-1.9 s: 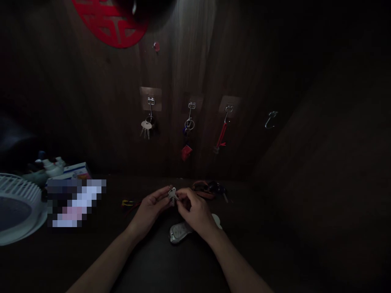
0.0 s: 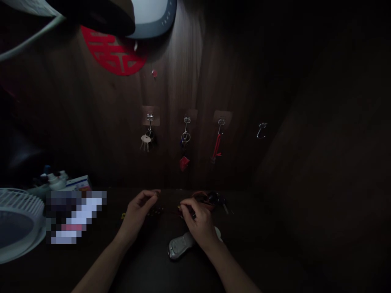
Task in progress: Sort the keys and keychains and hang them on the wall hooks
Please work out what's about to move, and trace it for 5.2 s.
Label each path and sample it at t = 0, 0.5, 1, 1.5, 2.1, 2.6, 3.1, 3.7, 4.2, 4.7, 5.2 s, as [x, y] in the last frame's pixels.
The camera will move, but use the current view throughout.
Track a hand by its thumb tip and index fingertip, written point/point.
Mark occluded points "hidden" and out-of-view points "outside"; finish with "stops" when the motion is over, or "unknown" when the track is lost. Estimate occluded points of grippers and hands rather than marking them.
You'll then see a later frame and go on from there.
small bunch of silver keys: [158, 170] [145, 143] [147, 142] stops
black strap keychain with key: hidden hidden hidden hidden hidden hidden hidden hidden hidden [181, 202] [172, 220]
left hand: [158, 196]/[157, 199] [145, 145]/[141, 143] [153, 130]/[150, 128] [141, 135]/[146, 136] [146, 183]/[150, 182] [146, 203]/[150, 200] [156, 214]/[160, 203] [157, 229]/[159, 230] [162, 224]/[160, 230] [165, 214]/[171, 208] [165, 214]/[170, 205]
right hand: [184, 207]/[180, 207] [184, 208]/[178, 210] [184, 208]/[179, 211] [183, 209]/[178, 212] [181, 211]/[176, 214] [185, 206]/[180, 208] [199, 195]/[196, 196] [187, 208]/[181, 210] [188, 211]/[184, 209] [183, 198]/[181, 198] [171, 211]/[171, 211]

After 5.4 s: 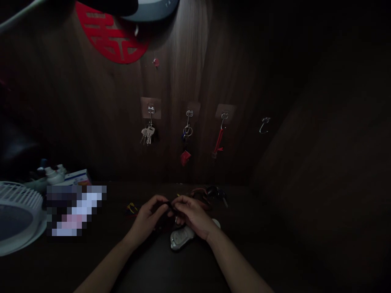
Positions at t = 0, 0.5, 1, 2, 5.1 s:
black strap keychain with key: [173, 210] [170, 206] [180, 199] [182, 198] [259, 141]
left hand: [167, 205]/[168, 205] [164, 199]/[168, 201] [175, 212]/[177, 214] [174, 213]/[178, 204] unknown
right hand: [174, 203]/[172, 205] [172, 203]/[173, 204] [183, 192]/[184, 193] [186, 189]/[186, 189] [250, 159]/[252, 158]

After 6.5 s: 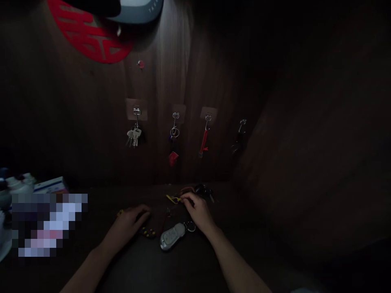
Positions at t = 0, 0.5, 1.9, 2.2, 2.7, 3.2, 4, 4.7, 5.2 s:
multicolored braided cord keychain: [148, 233] [148, 233] [166, 212] [164, 210] [158, 212] [161, 212] [161, 213] [163, 212] [165, 211]
single key on a red string: [168, 214] hidden hidden hidden hidden hidden [162, 208] [163, 209] [164, 211]
left hand: [149, 214]/[152, 214] [161, 229]/[167, 213] [155, 206]/[156, 207] [155, 208]/[161, 202] [162, 215]/[164, 205] [160, 212]/[164, 206] [159, 211]/[164, 205] [160, 210]/[163, 210] [160, 209]/[164, 207]
right hand: [185, 199]/[180, 200] [173, 215]/[168, 213] [168, 203]/[169, 205] [170, 204]/[167, 200] [166, 210]/[163, 198] [164, 218]/[162, 198] [163, 215]/[162, 199] [169, 202]/[168, 201] [172, 199]/[172, 199]

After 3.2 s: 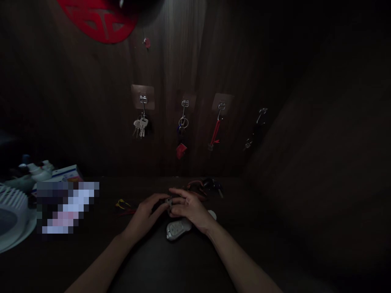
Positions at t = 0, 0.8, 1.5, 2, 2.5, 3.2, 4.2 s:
left hand: [167, 205]/[171, 198] [166, 203]/[171, 198] [167, 203]/[170, 203] [167, 202]/[171, 200] [167, 207]/[170, 200] [158, 197]/[160, 203] [159, 199]/[157, 211]
right hand: [170, 211]/[169, 191] [169, 208]/[169, 192] [176, 195]/[175, 194] [179, 192]/[179, 193] [177, 193]/[177, 193] [166, 189]/[166, 188] [163, 192]/[164, 198]

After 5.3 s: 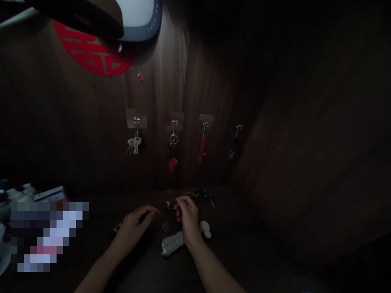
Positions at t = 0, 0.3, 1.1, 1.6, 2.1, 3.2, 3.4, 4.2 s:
multicolored braided cord keychain: [162, 212] [150, 213] [186, 192] [204, 173] [212, 131] [204, 149] stops
left hand: [156, 212]/[160, 213] [156, 199]/[161, 198] [177, 201]/[179, 184] [156, 208]/[157, 201] [154, 213]/[159, 210] [156, 213]/[160, 212] [156, 214]/[161, 213] [154, 217]/[160, 215]
right hand: [178, 198]/[178, 203] [175, 200]/[174, 204] [181, 194]/[181, 195] [200, 172]/[197, 175] [208, 127]/[207, 133] [205, 163]/[204, 166] [202, 173]/[202, 175] [164, 227]/[162, 223]

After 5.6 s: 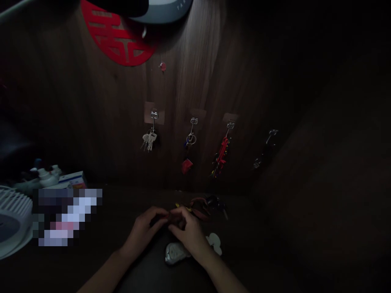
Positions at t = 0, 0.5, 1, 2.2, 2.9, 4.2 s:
single key on a red string: [170, 218] [171, 218] [176, 220] [216, 181] [227, 148] [224, 152]
left hand: [165, 219]/[168, 217] [164, 214]/[165, 208] [162, 209]/[162, 198] [170, 226]/[173, 223] stops
right hand: [170, 227]/[170, 216] [173, 217]/[171, 216] [170, 218]/[172, 217] [216, 182]/[215, 186] [229, 146]/[228, 150] [212, 192]/[210, 192]

